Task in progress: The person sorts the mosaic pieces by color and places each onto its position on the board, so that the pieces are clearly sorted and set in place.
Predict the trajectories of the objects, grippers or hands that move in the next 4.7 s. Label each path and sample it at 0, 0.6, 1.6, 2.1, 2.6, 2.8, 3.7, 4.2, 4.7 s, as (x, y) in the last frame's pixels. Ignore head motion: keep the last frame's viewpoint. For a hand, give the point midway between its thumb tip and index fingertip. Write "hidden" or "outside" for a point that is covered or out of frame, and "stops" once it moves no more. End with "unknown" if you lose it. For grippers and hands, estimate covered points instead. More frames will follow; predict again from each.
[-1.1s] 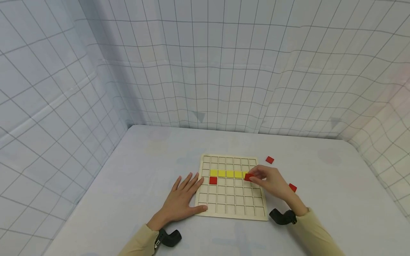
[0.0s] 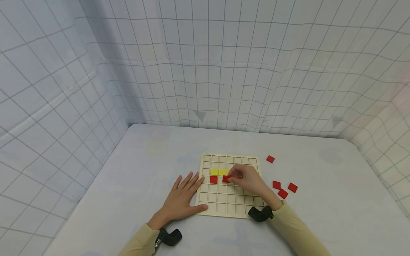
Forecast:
right hand: (222, 179) (218, 180) (217, 179) (216, 179) (217, 180) (217, 181) (245, 180) (263, 184) (269, 187)

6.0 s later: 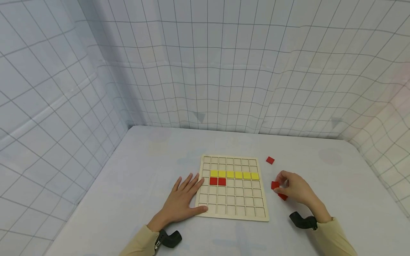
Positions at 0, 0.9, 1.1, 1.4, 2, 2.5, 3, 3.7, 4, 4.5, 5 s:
red square mosaic tile: (275, 185) (273, 185) (273, 184) (271, 181) (257, 180) (241, 180) (233, 181) stops
right hand: (269, 188) (268, 185) (268, 184) (266, 181) (252, 180) (236, 180) (228, 181) stops

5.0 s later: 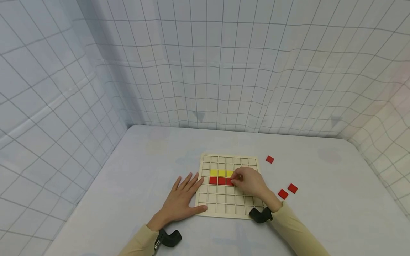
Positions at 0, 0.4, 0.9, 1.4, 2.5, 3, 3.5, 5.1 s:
red square mosaic tile: (283, 194) (283, 194) (283, 194) (283, 194) (282, 193) (281, 194) (279, 193) (251, 184)
right hand: (225, 182) (226, 183) (245, 181) (264, 186) (274, 196) (273, 196) (273, 196) (248, 183)

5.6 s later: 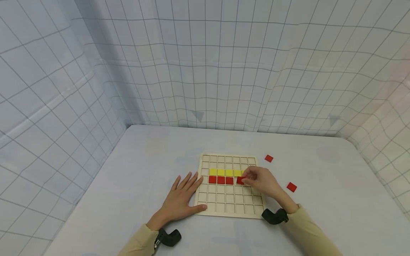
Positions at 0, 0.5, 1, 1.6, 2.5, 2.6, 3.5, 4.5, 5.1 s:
right hand: (237, 179) (234, 180) (233, 180) (233, 179) (236, 180) (237, 181) (269, 179) (279, 186) (282, 188)

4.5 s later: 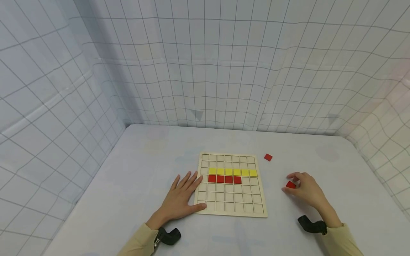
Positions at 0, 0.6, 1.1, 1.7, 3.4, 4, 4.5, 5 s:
red square mosaic tile: (291, 185) (291, 185) (290, 186) (288, 184) (251, 179) (247, 180) stops
right hand: (278, 185) (281, 187) (282, 188) (279, 185) (246, 179) (242, 179) stops

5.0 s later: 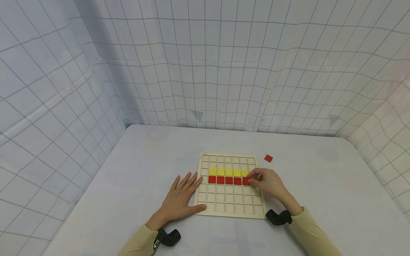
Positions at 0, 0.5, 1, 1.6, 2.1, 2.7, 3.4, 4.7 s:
red square mosaic tile: (268, 158) (268, 158) (268, 158) (268, 158) (268, 158) (268, 158) (268, 162) (269, 169)
right hand: (242, 180) (241, 180) (246, 177) (255, 164) (259, 158) (262, 159) (263, 163) (264, 169)

